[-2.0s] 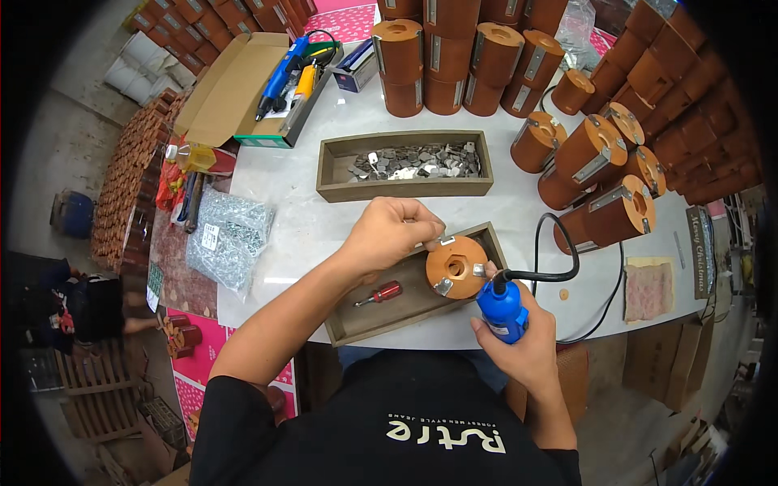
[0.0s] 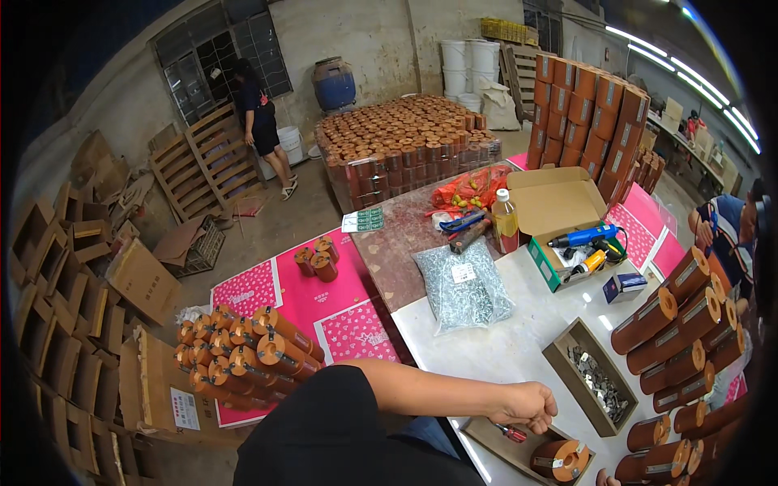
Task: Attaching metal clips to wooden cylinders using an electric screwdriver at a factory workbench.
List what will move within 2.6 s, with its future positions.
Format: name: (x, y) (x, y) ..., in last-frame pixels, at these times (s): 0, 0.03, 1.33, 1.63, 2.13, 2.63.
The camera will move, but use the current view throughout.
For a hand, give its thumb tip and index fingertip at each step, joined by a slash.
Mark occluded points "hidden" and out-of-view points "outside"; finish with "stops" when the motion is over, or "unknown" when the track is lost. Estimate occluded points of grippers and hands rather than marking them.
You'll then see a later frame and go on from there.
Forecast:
left hand: (546, 419)/(551, 413) (544, 420)/(550, 414) (559, 444)/(555, 448) (555, 465)/(547, 469) (560, 477)/(545, 484) (566, 475)/(552, 484)
right hand: outside/(606, 477) outside/(605, 478) outside unknown

